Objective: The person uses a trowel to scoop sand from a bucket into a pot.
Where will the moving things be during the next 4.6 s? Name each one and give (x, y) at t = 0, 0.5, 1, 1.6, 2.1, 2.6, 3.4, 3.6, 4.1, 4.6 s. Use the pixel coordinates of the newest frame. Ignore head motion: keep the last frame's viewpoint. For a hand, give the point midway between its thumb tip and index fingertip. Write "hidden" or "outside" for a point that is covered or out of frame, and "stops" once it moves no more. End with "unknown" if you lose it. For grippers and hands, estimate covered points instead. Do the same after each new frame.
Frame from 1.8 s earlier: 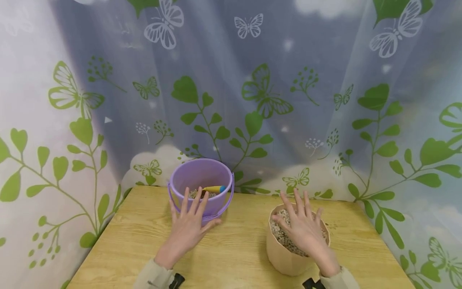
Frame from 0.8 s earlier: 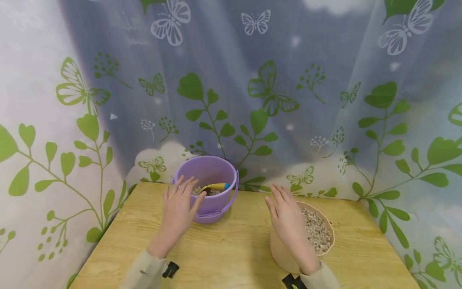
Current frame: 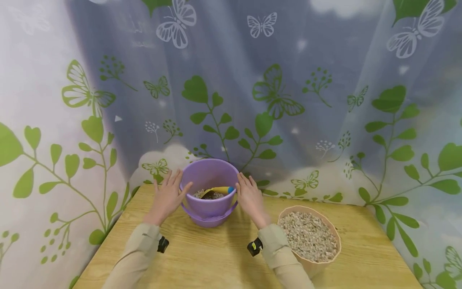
purple plastic bucket: (209, 191) (210, 191) (210, 193) (213, 200) (216, 204) (218, 208) (227, 217) (229, 218) (233, 222) (236, 225)
left hand: (189, 175) (189, 176) (190, 177) (192, 183) (193, 186) (195, 190) (202, 197) (204, 199) (207, 203) (210, 207)
right hand: (238, 176) (237, 177) (239, 181) (242, 187) (244, 191) unknown

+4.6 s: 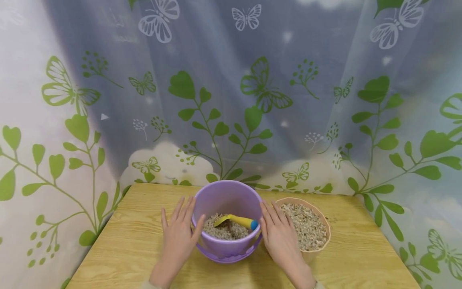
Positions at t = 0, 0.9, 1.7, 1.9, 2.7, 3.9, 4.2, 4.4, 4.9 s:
yellow trowel with blue-tipped handle: (235, 218) (235, 218) (235, 218) (235, 218) hidden (227, 218) (225, 221) (225, 221) (216, 213)
left hand: (201, 203) (201, 204) (229, 200) (244, 209) (249, 212) (215, 194) (216, 197) (215, 196) (204, 188)

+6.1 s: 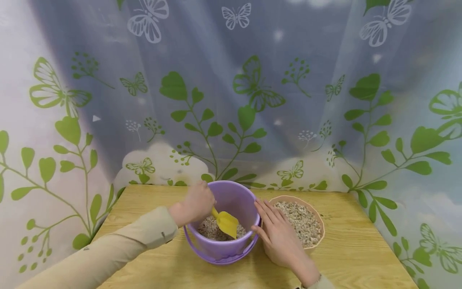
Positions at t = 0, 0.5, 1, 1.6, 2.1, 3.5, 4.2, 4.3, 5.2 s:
yellow trowel with blue-tipped handle: (223, 220) (214, 222) (215, 222) (221, 224) (225, 221) (216, 210) (222, 202) (227, 199) (279, 208)
left hand: (210, 203) (203, 205) (204, 205) (207, 205) (211, 205) (193, 200) (197, 194) (202, 192) (257, 195)
right hand: (253, 210) (253, 211) (253, 210) (253, 210) (253, 210) (263, 209) (306, 217) stops

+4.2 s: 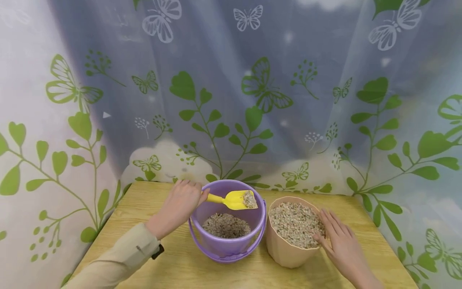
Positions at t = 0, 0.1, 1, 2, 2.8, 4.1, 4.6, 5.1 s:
yellow trowel with blue-tipped handle: (229, 200) (234, 198) (285, 208) (281, 204) (270, 191) (206, 215) (211, 218) (217, 219)
left hand: (204, 192) (209, 190) (262, 195) (265, 187) (247, 178) (200, 196) (205, 199) (208, 203)
right hand: (311, 218) (312, 219) (313, 219) (312, 219) (310, 217) (256, 208) stops

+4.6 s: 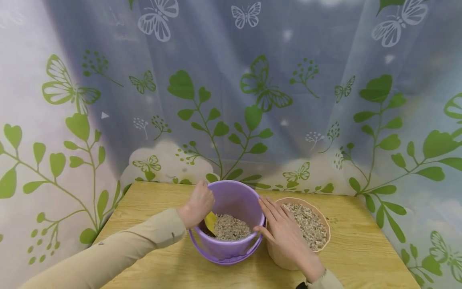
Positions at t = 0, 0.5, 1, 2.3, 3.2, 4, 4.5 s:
yellow trowel with blue-tipped handle: (210, 219) (216, 220) (219, 220) (229, 209) (217, 212) (216, 206) (219, 201)
left hand: (204, 200) (207, 204) (213, 205) (210, 197) (197, 201) (194, 199) (197, 193)
right hand: (255, 210) (255, 209) (255, 209) (255, 209) (255, 209) (290, 209) (310, 217)

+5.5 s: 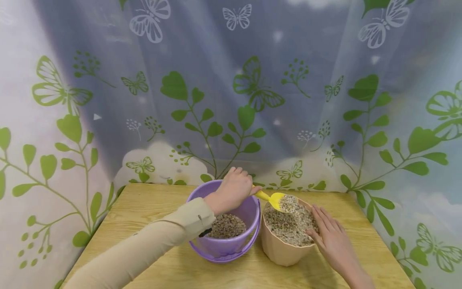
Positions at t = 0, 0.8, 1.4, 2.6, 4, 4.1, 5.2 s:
yellow trowel with blue-tipped handle: (273, 199) (286, 205) (276, 197) (256, 191) (206, 223) (201, 225) (211, 221)
left hand: (252, 187) (269, 192) (259, 185) (236, 177) (203, 200) stops
right hand: (304, 214) (305, 214) (304, 214) (304, 214) (247, 209) stops

